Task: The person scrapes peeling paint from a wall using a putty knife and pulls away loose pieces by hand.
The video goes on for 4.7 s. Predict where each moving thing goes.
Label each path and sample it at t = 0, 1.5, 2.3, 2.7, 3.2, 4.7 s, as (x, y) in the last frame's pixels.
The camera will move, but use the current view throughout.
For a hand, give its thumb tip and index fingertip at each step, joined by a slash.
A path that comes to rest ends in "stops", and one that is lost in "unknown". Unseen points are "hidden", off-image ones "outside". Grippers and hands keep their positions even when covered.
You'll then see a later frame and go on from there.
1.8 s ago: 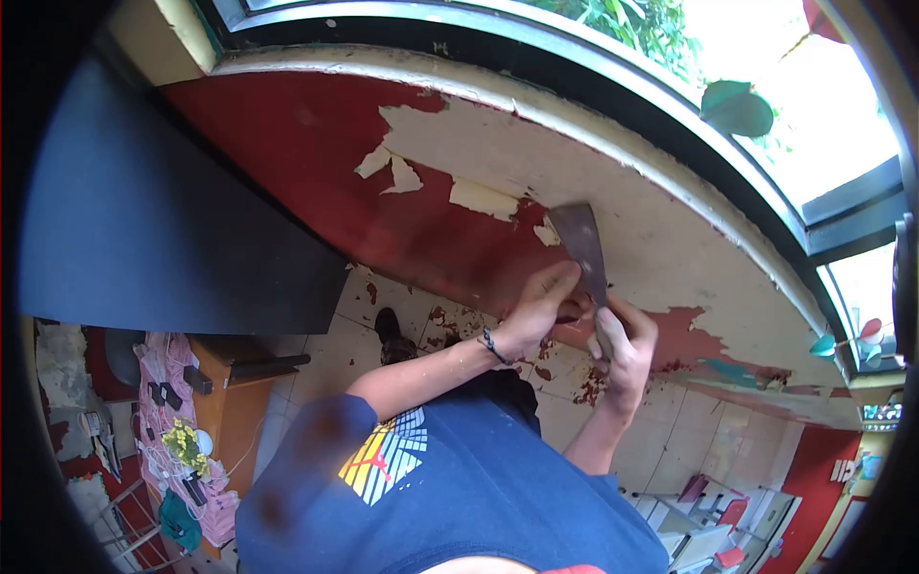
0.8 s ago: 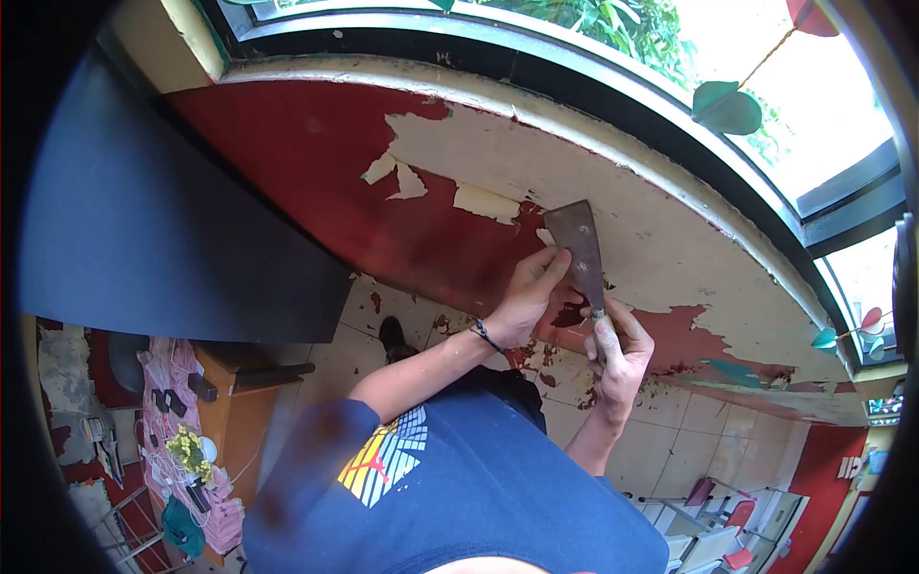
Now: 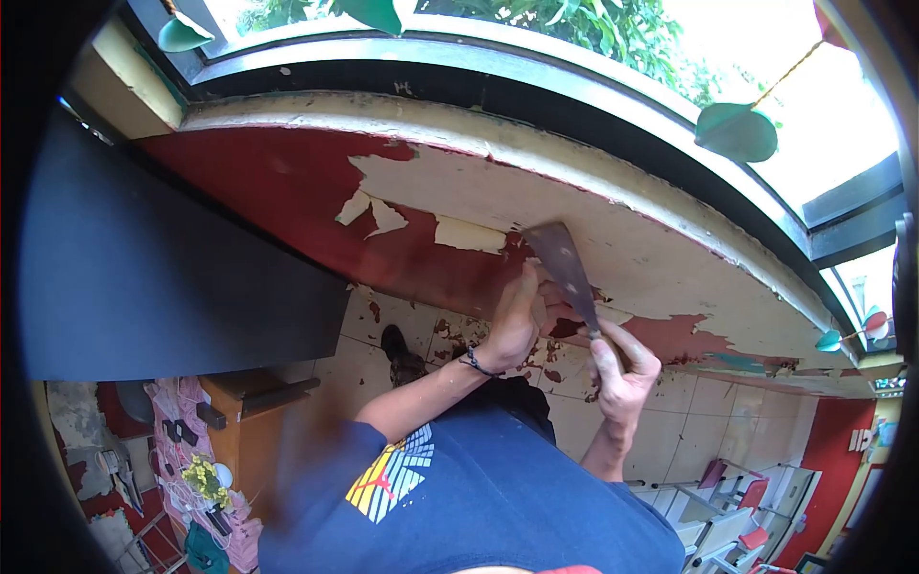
left hand: (530, 262)/(574, 279) (535, 255)/(580, 286) (531, 254)/(566, 273) (553, 279)/(579, 295) (544, 263)/(574, 280) (537, 268)/(562, 280)
right hand: (595, 343)/(599, 320) (605, 348)/(612, 327) (589, 349)/(595, 325) (590, 357)/(596, 336) (589, 345)/(594, 324) (578, 345)/(579, 322)

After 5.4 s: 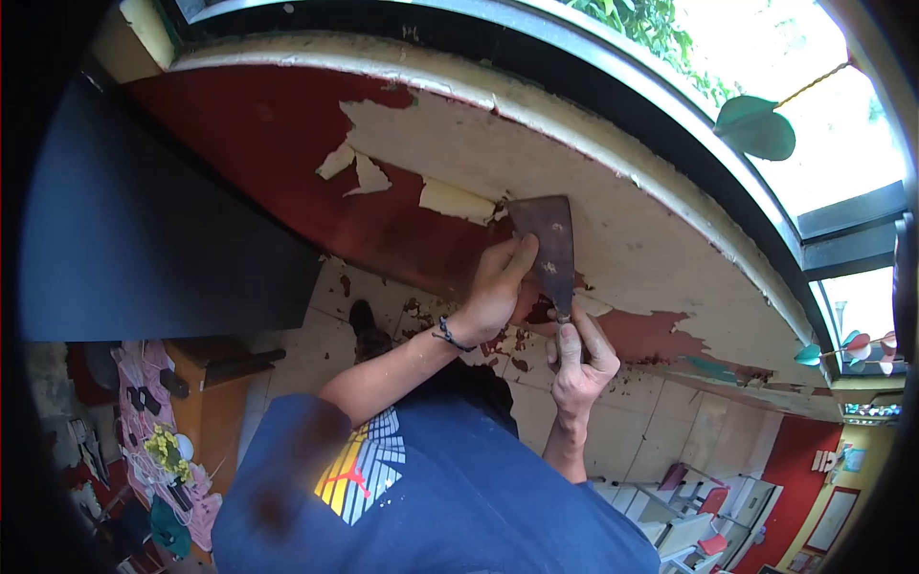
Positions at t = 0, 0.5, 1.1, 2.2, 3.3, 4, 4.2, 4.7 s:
metal putty knife: (556, 263) (560, 264) (558, 266) (549, 259) (534, 252) (504, 252) (488, 243) (500, 247)
large cream paint flake: (457, 202) (457, 202) (457, 202) (463, 205) (449, 212) (433, 223) stops
left hand: (532, 233)/(562, 258) (531, 235)/(558, 255) (532, 235)/(557, 258) (456, 196)/(469, 204) (451, 197)/(458, 206) (434, 218)/(442, 220) (436, 219)/(441, 223) (426, 222)/(428, 232)
right hand: (567, 325)/(570, 300) (571, 324)/(574, 301) (566, 327)/(569, 303) (575, 324)/(583, 295) (569, 314)/(573, 285) (539, 308)/(539, 283) (526, 295)/(527, 272) (527, 304)/(529, 283)

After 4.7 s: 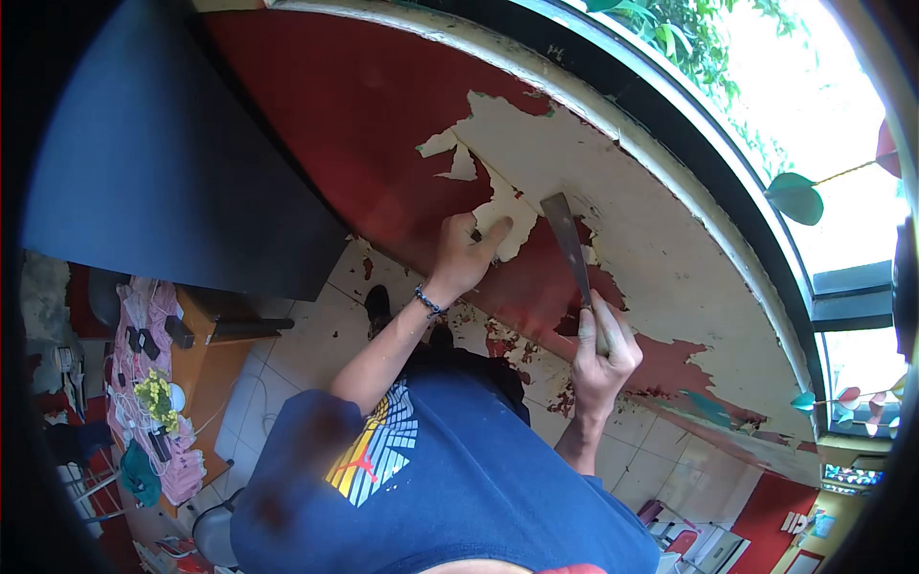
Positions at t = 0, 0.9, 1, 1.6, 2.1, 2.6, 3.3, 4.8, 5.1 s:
metal putty knife: (574, 255) (553, 256) (563, 258) (556, 253) (543, 241) (553, 248) (552, 251) (555, 245) (559, 255)
left hand: (504, 219)/(500, 229) (515, 208)/(502, 205) (513, 203)/(497, 198) (509, 207)/(500, 206) (513, 212)/(505, 210) (500, 192)/(497, 195) (499, 194)/(499, 198) (500, 185)/(495, 194) (500, 185)/(497, 193)
right hand: (588, 310)/(595, 291) (570, 314)/(577, 297) (573, 310)/(579, 293) (567, 305)/(574, 288) (559, 293)/(565, 275) (568, 305)/(575, 288) (565, 307)/(573, 289) (578, 297)/(585, 281) (580, 308)/(589, 291)

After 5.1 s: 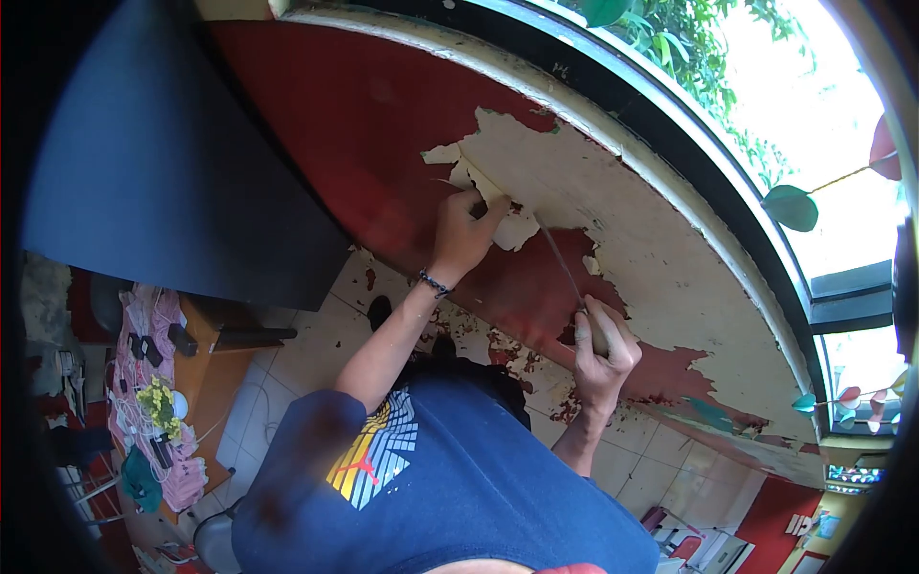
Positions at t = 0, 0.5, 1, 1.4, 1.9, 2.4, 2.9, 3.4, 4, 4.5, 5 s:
metal putty knife: (563, 265) (539, 242) (510, 203) (503, 201) (493, 199) (521, 217) (447, 181) (504, 240) (547, 274) (587, 288) (582, 291)
large cream paint flake: (513, 227) (505, 224) (501, 231) (497, 236) (482, 219) (490, 214) (484, 204) (463, 221) (490, 233) (485, 239) (484, 258)
left hand: (504, 198)/(501, 205) (495, 199)/(489, 210) (490, 199)/(483, 215) (485, 201)/(479, 215) (473, 193)/(469, 198) (468, 195)/(467, 204) (470, 219)/(467, 221) (427, 206)/(423, 206) (479, 221)/(484, 228) (474, 205)/(498, 211) (493, 219)/(505, 221)
right hand: (583, 317)/(592, 301) (561, 291)/(565, 272) (537, 250)/(542, 231) (529, 258)/(530, 237) (506, 254)/(509, 236) (555, 274)/(555, 247) (481, 229)/(478, 210) (540, 291)/(543, 268) (572, 326)/(579, 305) (601, 335)/(610, 314) (597, 340)/(607, 318)

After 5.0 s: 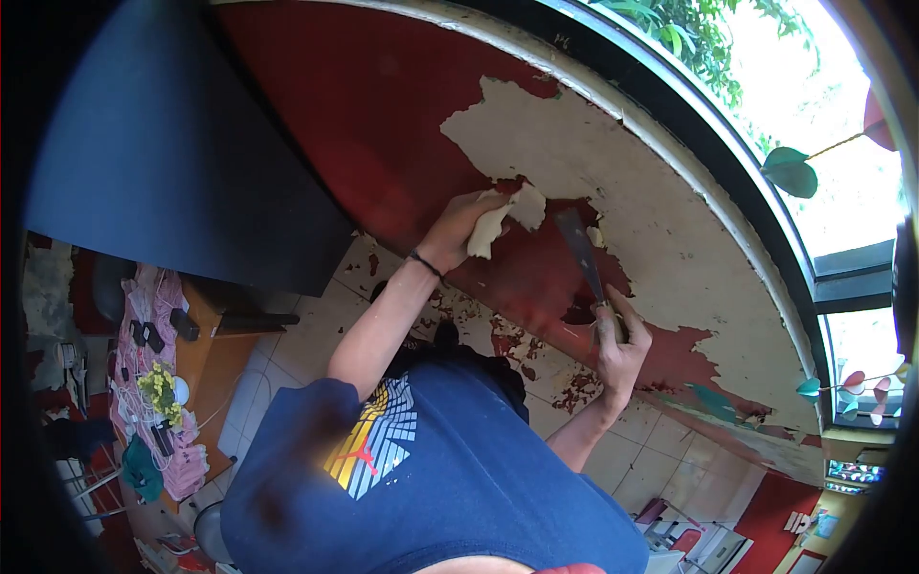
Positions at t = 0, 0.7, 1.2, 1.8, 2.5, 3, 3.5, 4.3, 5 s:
metal putty knife: (587, 263) (597, 246) (561, 228) (565, 235) (566, 237) (567, 233) (564, 232) (567, 241) (558, 231)
left hand: (498, 190)/(511, 193) (431, 222)/(421, 213) (528, 196)/(533, 198) (528, 201)/(531, 206) (546, 227)/(562, 243) (551, 222)/(572, 242) (543, 211)/(565, 232) (545, 215)/(567, 237) (536, 212)/(563, 228)
right hand: (603, 312)/(612, 290) (614, 294)/(620, 273) (584, 277)/(589, 254) (582, 282)/(589, 263) (577, 294)/(582, 275) (575, 304)/(583, 275) (571, 295)/(579, 273) (573, 304)/(580, 284) (566, 297)/(571, 278)

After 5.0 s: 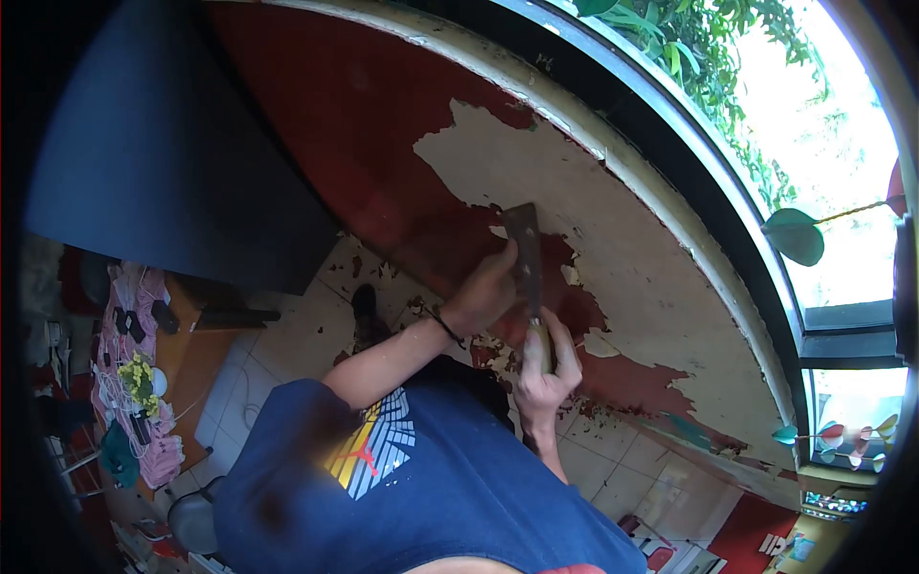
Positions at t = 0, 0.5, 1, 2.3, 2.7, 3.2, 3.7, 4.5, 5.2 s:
metal putty knife: (530, 267) (533, 270) (540, 274) (529, 268) (532, 269) (505, 246) (515, 254) (530, 269) (535, 274)
left hand: (509, 244)/(536, 263) (507, 243)/(532, 256) (519, 245)/(541, 259) (506, 239)/(530, 247) (509, 238)/(535, 251) (483, 219)/(509, 228) (492, 226)/(517, 233) (507, 239)/(531, 257) (510, 238)/(534, 250)
right hand: (531, 338)/(539, 318) (536, 335)/(543, 311) (550, 345)/(557, 319) (537, 341)/(545, 317) (533, 340)/(541, 316) (519, 313)/(525, 286) (530, 328)/(536, 303) (540, 342)/(546, 317) (544, 337)/(553, 313)

